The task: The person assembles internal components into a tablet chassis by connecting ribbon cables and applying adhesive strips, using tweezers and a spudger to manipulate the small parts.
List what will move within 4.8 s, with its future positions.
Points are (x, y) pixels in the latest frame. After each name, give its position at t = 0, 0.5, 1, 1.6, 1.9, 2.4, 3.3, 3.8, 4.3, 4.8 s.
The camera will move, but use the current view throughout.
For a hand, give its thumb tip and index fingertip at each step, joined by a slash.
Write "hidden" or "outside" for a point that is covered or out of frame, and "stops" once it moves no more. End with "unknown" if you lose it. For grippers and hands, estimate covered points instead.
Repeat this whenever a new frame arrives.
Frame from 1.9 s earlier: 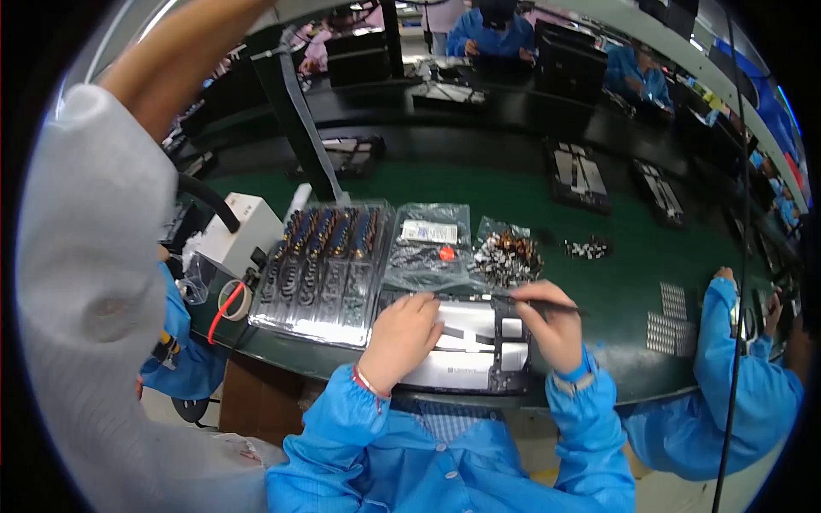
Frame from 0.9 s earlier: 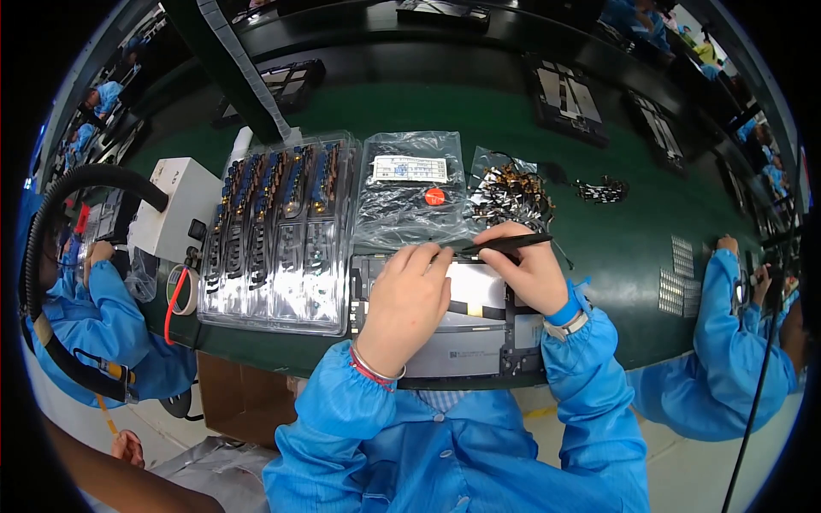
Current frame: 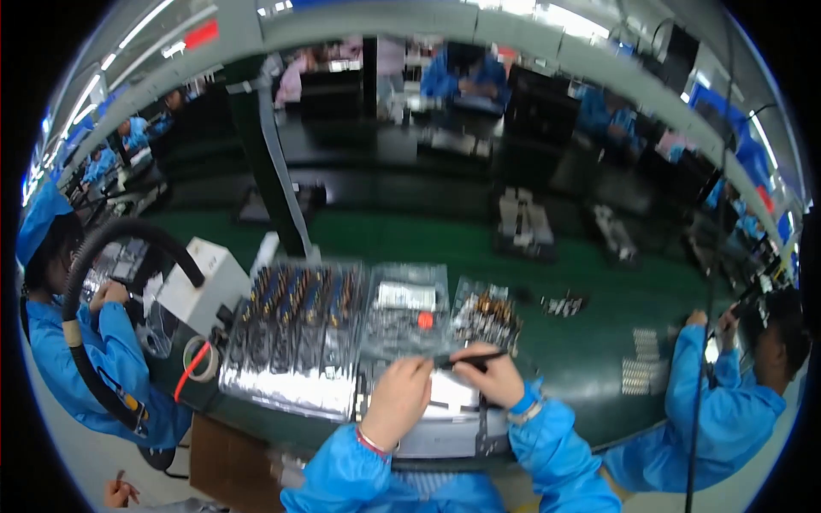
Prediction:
black tweezers: (475, 359) (542, 389) (526, 449) (537, 454) (537, 460) (455, 420) (418, 497) (408, 481) (431, 480) (425, 509)
thin black ribbon cable with small circuit board: hidden hidden hidden hidden hidden (406, 432) (365, 455) (371, 463) (385, 475) (375, 474)
left hand: (426, 381)/(429, 360) (379, 455)/(384, 440) (282, 320)/(280, 315) (321, 261)/(320, 257) (316, 261)/(314, 255) (391, 474)/(403, 471) (313, 454)/(316, 449) (288, 463)/(273, 450) (362, 464)/(359, 453) (370, 473)/(363, 467)
right hand: (458, 368)/(455, 359) (523, 399)/(518, 395) (496, 446)/(513, 451) (506, 449)/(522, 460) (502, 453)/(510, 465) (410, 433)/(394, 425) (399, 477)/(393, 464) (385, 484)/(379, 477) (391, 488)/(384, 469) (375, 487)/(379, 478)

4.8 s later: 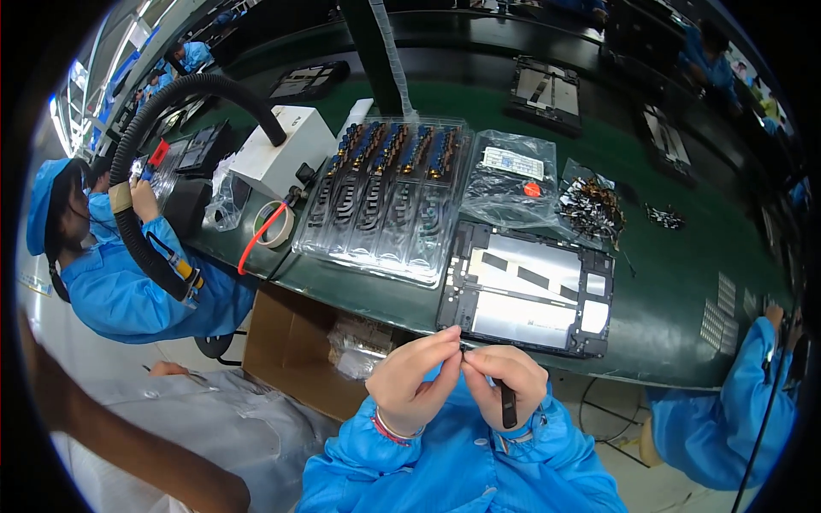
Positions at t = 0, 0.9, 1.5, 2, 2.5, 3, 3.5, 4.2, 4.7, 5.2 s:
black tweezers: (508, 403) (530, 366) (645, 354) (654, 284) (675, 268) (629, 269) (537, 287) (606, 274) (607, 270) (604, 284)
thin black ribbon cable with small circuit board: (462, 350) (499, 349) (603, 351) (635, 293) (644, 278) (602, 253) (537, 249) (576, 258) stops
left hand: (454, 349)/(451, 338) (391, 253)/(389, 253) (454, 322)/(444, 290) (454, 310)/(447, 277) (517, 266)/(518, 234) (515, 271)/(516, 237) (525, 280)/(526, 221) (521, 282)/(552, 239) (510, 281)/(532, 260) (528, 291)/(552, 271)
right hand: (457, 368)/(466, 354) (496, 353)/(500, 345) (614, 353)/(615, 349) (656, 266)/(654, 265) (659, 259)/(655, 254) (617, 265)/(618, 250) (551, 273)/(544, 256) (606, 278)/(601, 254) (600, 276)/(604, 257) (603, 291)/(608, 260)

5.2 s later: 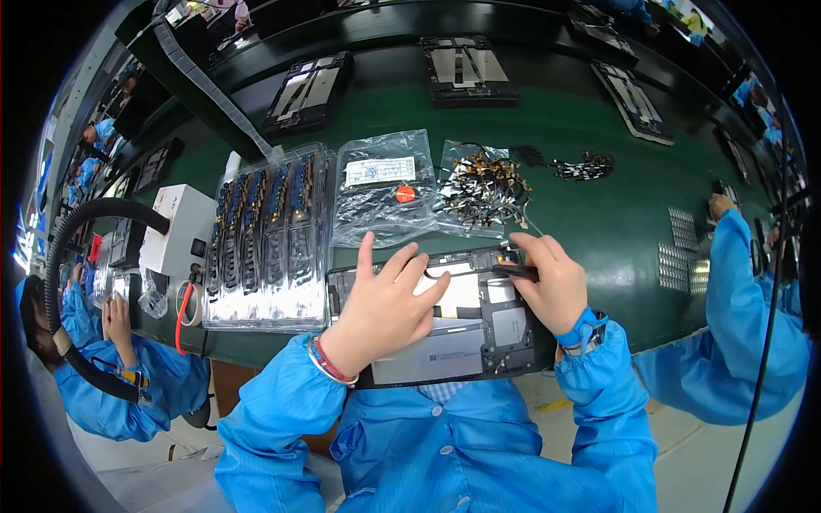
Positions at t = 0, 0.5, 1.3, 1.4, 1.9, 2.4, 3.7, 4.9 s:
tablet chassis with exposed silver panel: (439, 317) (426, 315) (565, 355) (544, 353) (435, 356) (428, 313) (542, 79) (351, 81)
tablet chassis with exposed silver panel: (467, 71) (467, 71) (467, 71) (467, 71) (467, 71) (467, 71) (391, 69) (458, 344)
black tweezers: (516, 271) (440, 280) hidden hidden hidden (456, 283) hidden (610, 288)
left hand: (425, 306)/(445, 278) (414, 425)/(429, 394) (530, 437)/(569, 411) (525, 443)/(571, 429) (489, 426)/(485, 395) (399, 389)/(404, 383) (372, 88)/(380, 106) (348, 358)/(353, 322)
right hand: (519, 277)/(514, 243) (464, 271)/(428, 249) (522, 275)/(512, 229) (528, 266)/(521, 220) (522, 284)/(469, 233) (470, 292)/(452, 250) (628, 134)/(621, 124) (571, 319)/(549, 276)

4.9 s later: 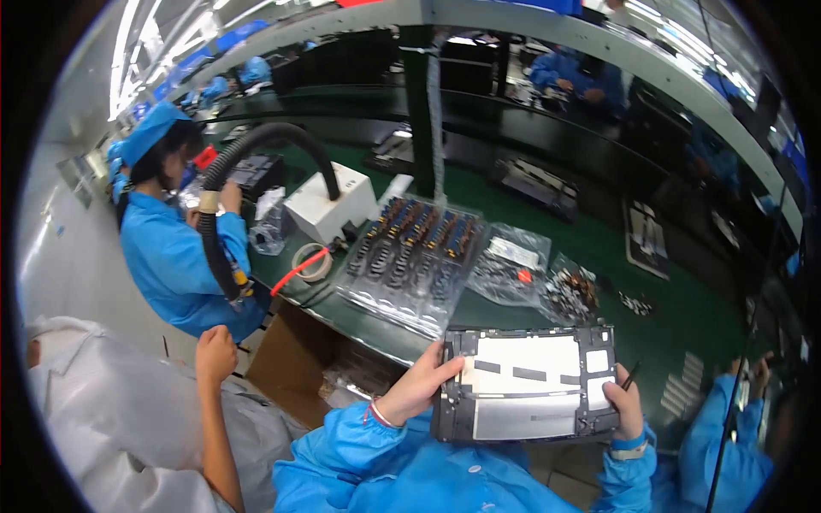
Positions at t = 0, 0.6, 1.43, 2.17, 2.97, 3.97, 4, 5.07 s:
tablet chassis with exposed silver panel: (526, 383) (513, 365) (511, 358) stops
black tweezers: (630, 377) (594, 395) (546, 303) (567, 326) hidden (565, 324) (564, 326) (600, 359)
left hand: (462, 358)/(463, 341) (459, 398)/(460, 376) (503, 328)/(503, 307) (497, 390)/(509, 369) (285, 329)/(297, 320) (520, 330)/(526, 314) (519, 331)/(525, 314) (441, 333)/(451, 306)
right hand: (602, 388)/(595, 361) (586, 388)/(585, 380) (529, 303)/(531, 294) (546, 325)/(547, 317) (310, 319)/(302, 316) (547, 324)/(546, 319) (545, 325)/(545, 320) (574, 355)/(573, 347)

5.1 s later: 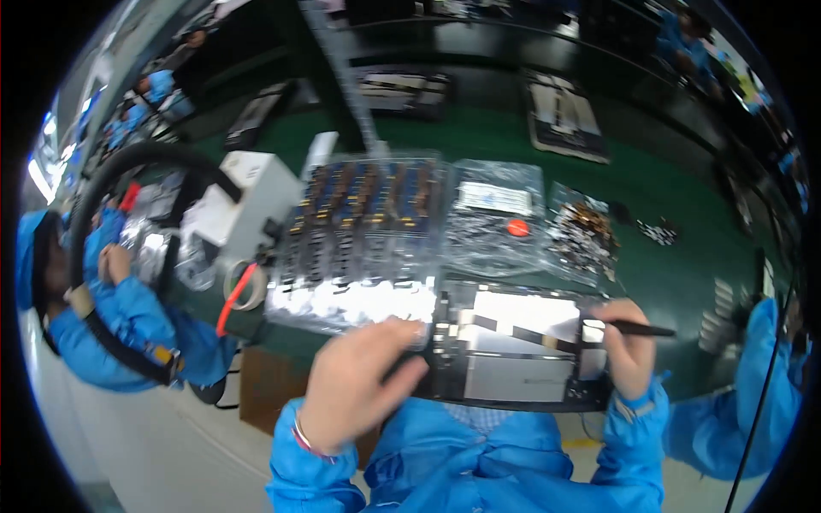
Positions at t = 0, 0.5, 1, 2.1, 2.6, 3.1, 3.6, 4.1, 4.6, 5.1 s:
black tweezers: (635, 328) (637, 383) (590, 383) (523, 377) (498, 429) (505, 438) (482, 434) (515, 439) (501, 478) (507, 473)
thin black ribbon cable with small circuit board: hidden hidden (346, 212) (493, 355) (502, 371) (474, 393) (437, 407) (454, 411) (454, 440) (457, 431)
left hand: (410, 357)/(411, 318) (344, 216)/(344, 207) (338, 215)/(340, 208) (479, 425)/(491, 409) (468, 414)/(487, 394) (305, 384)/(307, 380) (388, 420)/(377, 388) (429, 419)/(434, 415) (442, 436)/(448, 433) (434, 425)/(438, 420)
right hand: (600, 327)/(596, 317) (616, 378)/(612, 376) (570, 381)/(563, 377) (473, 381)/(459, 374) (487, 422)/(483, 413) (496, 438)/(465, 403) (467, 438)/(438, 414) (476, 439)/(466, 410) (458, 450)/(464, 438) (462, 439)/(468, 429)

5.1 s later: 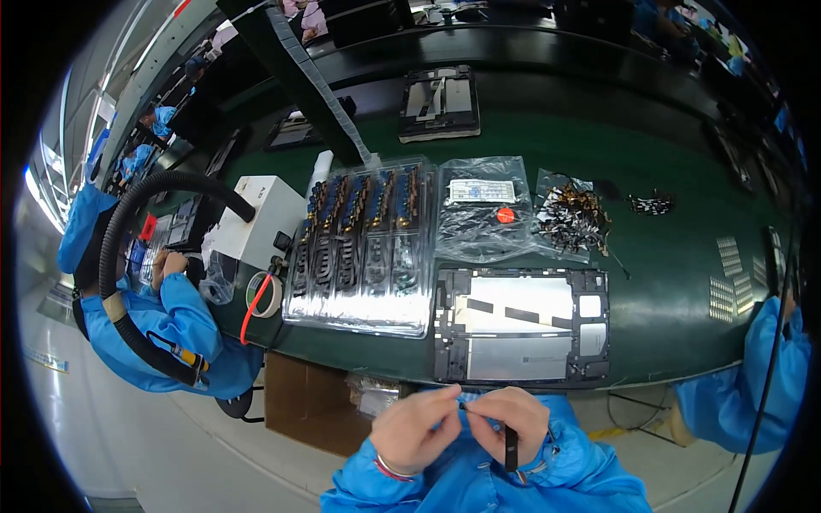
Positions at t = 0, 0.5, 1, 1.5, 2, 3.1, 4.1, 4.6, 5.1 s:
tablet chassis with exposed silver panel: (520, 326) (520, 326) (520, 326) (520, 326) (520, 326) (520, 326) (528, 326) (518, 345) (622, 398)
black tweezers: (511, 448) (606, 404) (599, 309) (530, 316) (531, 319) (613, 299) (560, 303) (550, 310) hidden
thin black ribbon cable with small circuit board: (462, 405) (546, 373) (550, 271) (530, 274) (534, 275) (571, 278) hidden hidden hidden
left hand: (440, 400)/(442, 393) (376, 216)/(372, 220) (510, 291)/(521, 263) (515, 294)/(520, 243) (514, 294)/(528, 240) (510, 308)/(529, 288) (510, 386)/(530, 354) (506, 402)/(518, 387) (578, 445)/(590, 408)
right hand: (468, 414)/(471, 402) (567, 377)/(572, 369) (583, 295)/(582, 278) (546, 297)/(536, 278) (548, 304)/(537, 274) (603, 292)/(602, 276) (579, 298)/(550, 269) (556, 312)/(535, 294) (619, 314)/(626, 258)

